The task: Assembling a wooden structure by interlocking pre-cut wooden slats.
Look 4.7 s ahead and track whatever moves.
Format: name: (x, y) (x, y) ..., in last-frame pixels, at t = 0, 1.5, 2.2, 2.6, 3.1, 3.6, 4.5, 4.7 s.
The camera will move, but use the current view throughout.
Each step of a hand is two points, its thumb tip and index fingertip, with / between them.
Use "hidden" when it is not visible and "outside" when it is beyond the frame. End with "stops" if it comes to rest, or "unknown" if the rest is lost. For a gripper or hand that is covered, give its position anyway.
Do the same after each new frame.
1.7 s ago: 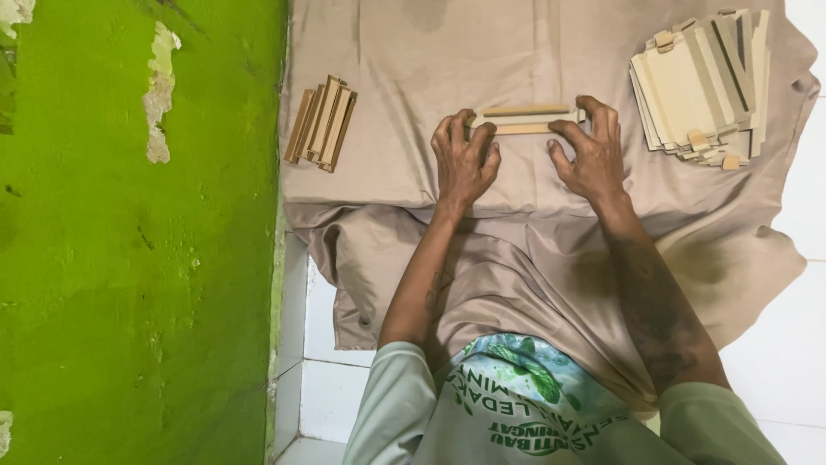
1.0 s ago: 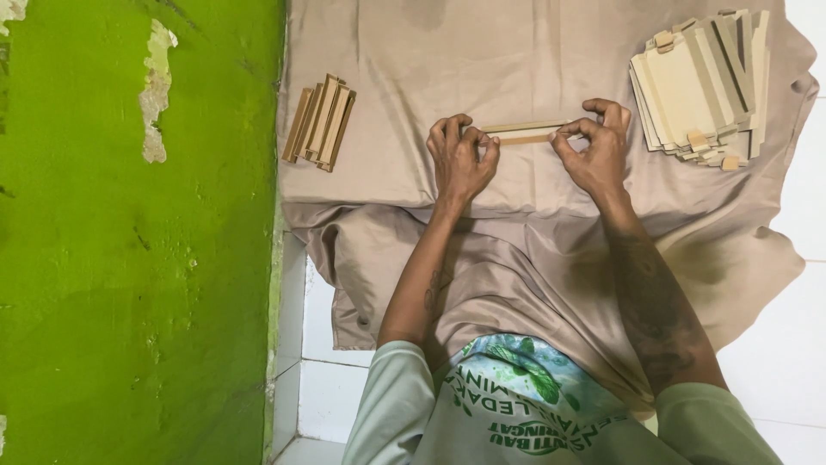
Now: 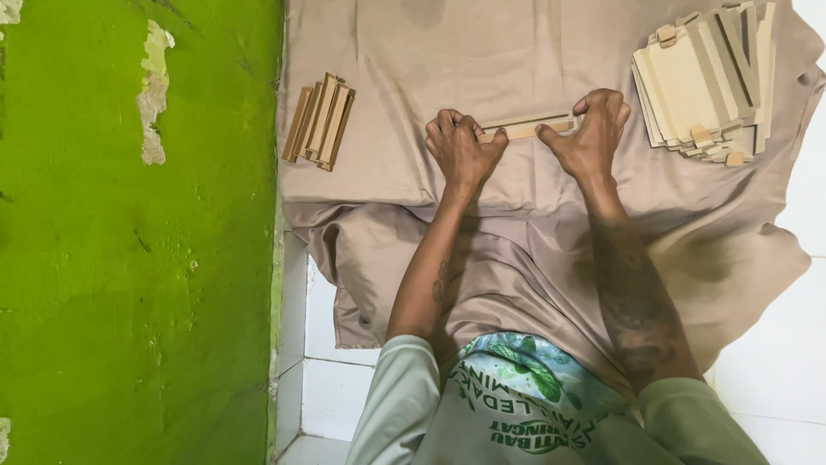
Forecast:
narrow tan folding slat tray: (525, 127) (527, 134) (524, 139) (523, 140) (523, 141) (521, 141) (526, 149) (525, 147)
left hand: (500, 135)/(478, 141) (500, 153)/(497, 142) (507, 149)/(503, 146) (513, 149)/(502, 146) (496, 146)/(498, 140) (486, 150)/(489, 146) (493, 159)/(493, 154) (509, 164)/(502, 150)
right hand: (541, 132)/(577, 115) (548, 143)/(557, 135) (540, 142)/(541, 137) (542, 144)/(542, 141) (541, 141)/(545, 143) (549, 135)/(550, 122) (561, 141)/(553, 141) (555, 149)/(546, 144)

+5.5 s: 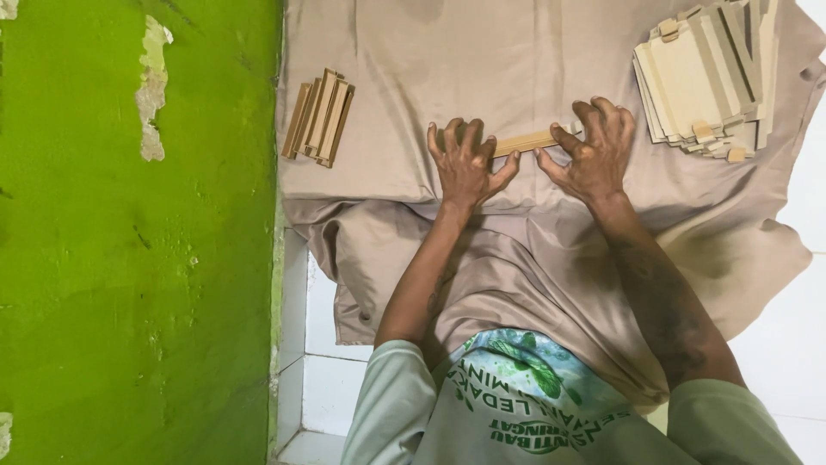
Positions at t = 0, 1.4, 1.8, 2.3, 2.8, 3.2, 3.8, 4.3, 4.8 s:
left hand: (516, 153)/(494, 141) (495, 143)/(492, 135) (500, 143)/(488, 121) (482, 140)/(489, 128) (498, 150)/(490, 147) (506, 148)/(500, 130) (520, 137)/(525, 121) (521, 140)/(526, 133) (523, 141)/(528, 132)
right hand: (536, 146)/(552, 132) (549, 136)/(580, 121) (514, 145)/(564, 113) (560, 144)/(567, 130) (552, 150)/(553, 144) (551, 138)/(548, 126) (561, 140)/(569, 130) (558, 133)/(559, 119) (555, 132)/(559, 125)

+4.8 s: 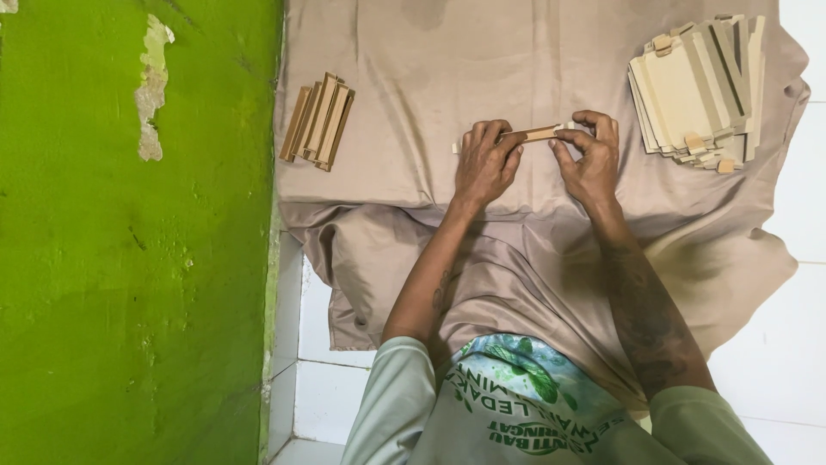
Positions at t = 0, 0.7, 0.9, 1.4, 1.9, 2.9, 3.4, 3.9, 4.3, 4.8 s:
narrow tan folding slat tray: (515, 137) (512, 138) (513, 138) (512, 143) (510, 145) (511, 130) (529, 118) (534, 133) (504, 142) (501, 144)
left hand: (520, 149)/(526, 140) (523, 152)/(527, 139) (520, 150)/(526, 140) (521, 149)/(528, 140) (520, 150)/(527, 140) (511, 144)/(520, 128) (544, 178)/(534, 131) (496, 147)/(500, 137) (519, 152)/(514, 135) (526, 145)/(523, 143)
right hand: (551, 141)/(556, 134) (554, 143)/(562, 125) (563, 141)/(560, 129) (560, 140)/(560, 135) (568, 141)/(562, 122) (544, 167)/(541, 160) (538, 173)/(525, 164) (566, 144)/(580, 123) (555, 146)/(544, 139) (544, 151)/(546, 147)

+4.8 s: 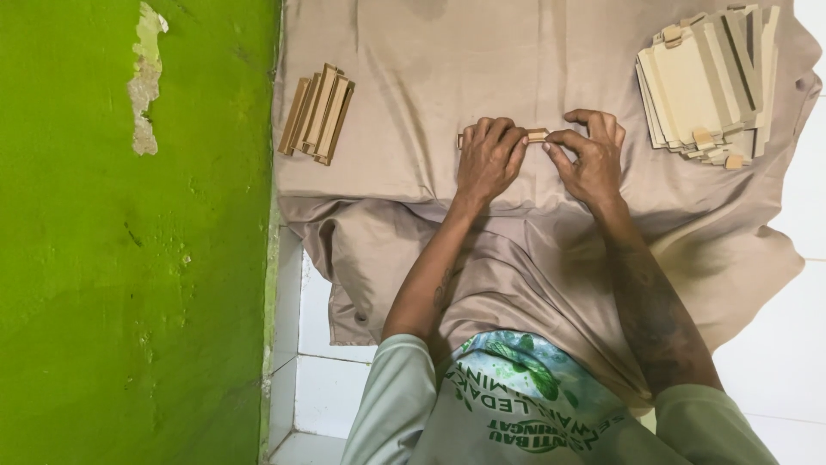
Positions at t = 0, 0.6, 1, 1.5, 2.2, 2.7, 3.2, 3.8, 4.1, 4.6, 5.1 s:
narrow tan folding slat tray: (503, 138) (504, 140) (503, 140) (503, 141) (502, 141) (501, 141) (507, 140) (542, 149) (555, 145) (552, 144) (357, 125)
left hand: (529, 140)/(525, 137) (531, 143)/(528, 144) (533, 145)/(536, 138) (532, 146)/(534, 136) (531, 145)/(534, 134) (531, 145)/(534, 132) (530, 144)/(530, 132) (540, 155)/(539, 143) (529, 151)/(530, 137) (520, 148)/(519, 141) (350, 153)/(339, 148)
right hand: (546, 145)/(549, 142) (548, 145)/(550, 141) (547, 145)/(560, 122) (551, 147)/(552, 123) (548, 143)/(546, 128) (539, 151)/(535, 142) (532, 147)/(546, 145) (543, 161)/(546, 142) (570, 149)/(576, 134) (575, 150)/(585, 128) (584, 143)/(590, 128)

